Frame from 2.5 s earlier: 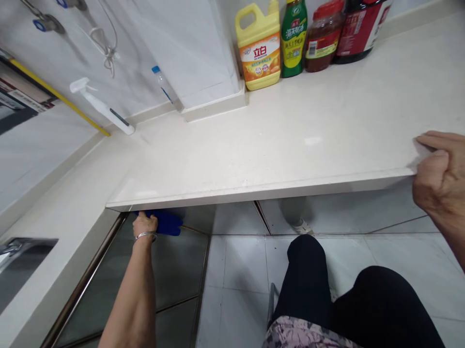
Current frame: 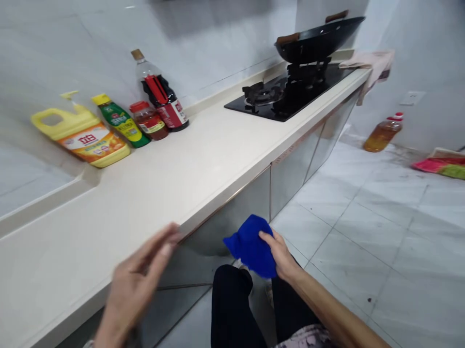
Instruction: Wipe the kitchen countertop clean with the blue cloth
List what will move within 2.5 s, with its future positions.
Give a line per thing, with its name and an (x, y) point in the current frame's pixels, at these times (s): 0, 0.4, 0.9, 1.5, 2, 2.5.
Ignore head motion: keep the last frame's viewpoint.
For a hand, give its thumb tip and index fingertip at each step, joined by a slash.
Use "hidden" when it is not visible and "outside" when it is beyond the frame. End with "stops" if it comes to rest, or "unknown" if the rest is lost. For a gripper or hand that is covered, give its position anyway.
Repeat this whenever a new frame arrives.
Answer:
blue cloth: (252, 245) (279, 170) (269, 174) (217, 228) (167, 278) (139, 304)
left hand: (174, 249)/(172, 227) (154, 233)/(155, 210) (158, 234)/(156, 210) (120, 228)/(141, 214) (103, 224)/(121, 217) (105, 225)/(121, 219)
right hand: (259, 231)/(255, 227) (276, 177)/(279, 163) (260, 192)/(257, 176) (206, 246)/(207, 227) (160, 308)/(155, 284) (143, 317)/(130, 306)

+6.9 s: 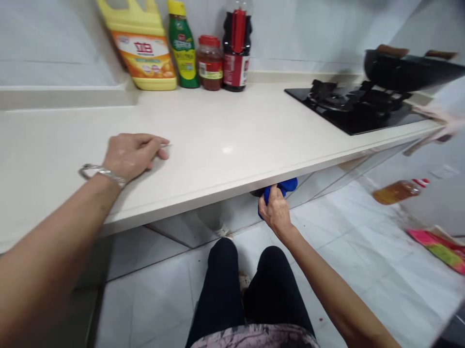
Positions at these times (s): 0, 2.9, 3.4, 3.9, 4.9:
blue cloth: (280, 190) (341, 164) (361, 163) (353, 166) (317, 136)
right hand: (262, 196)/(271, 180) (351, 161)/(349, 154) (370, 154)/(367, 148) (361, 157)/(355, 157) (341, 158)/(321, 148)

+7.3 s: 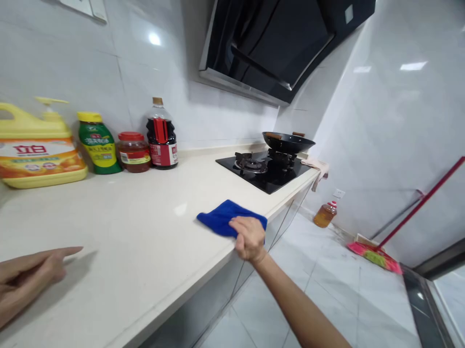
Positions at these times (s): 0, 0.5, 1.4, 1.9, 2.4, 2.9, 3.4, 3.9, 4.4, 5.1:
blue cloth: (231, 219) (263, 200) (154, 300) outside hidden hidden outside (72, 253) (68, 220) (107, 224)
right hand: (239, 237)/(230, 225) (264, 207)/(258, 198) (223, 224)/(213, 220) (228, 225)/(224, 221) (228, 225)/(226, 219) (232, 217)/(233, 217) (234, 218)/(232, 217) (235, 219)/(233, 216) (236, 218)/(235, 214) (237, 214)/(233, 215)

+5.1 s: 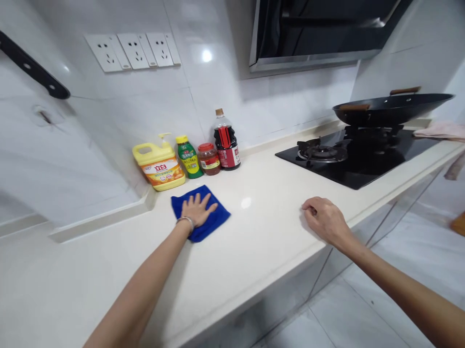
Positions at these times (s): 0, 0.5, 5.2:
blue cloth: (201, 213) (278, 244) (193, 269)
left hand: (217, 203)/(208, 195) (308, 246)/(289, 219) (210, 255)/(206, 236)

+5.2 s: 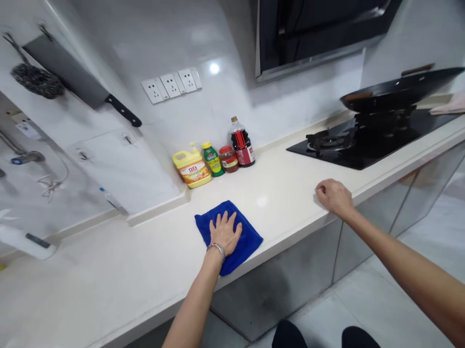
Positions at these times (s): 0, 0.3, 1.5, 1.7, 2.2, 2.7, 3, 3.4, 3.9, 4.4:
blue cloth: (227, 235) (228, 233) (228, 233) (228, 233) (228, 233) (228, 233) (227, 233) (231, 224) (224, 197) (230, 183)
left hand: (239, 223)/(234, 213) (235, 227)/(239, 214) (285, 267)/(279, 257) (284, 266)/(275, 259) (285, 270)/(296, 273) (297, 269)/(314, 273) (237, 225)/(228, 215) (247, 219)/(238, 210) (237, 192)/(230, 188) (242, 177)/(234, 175)

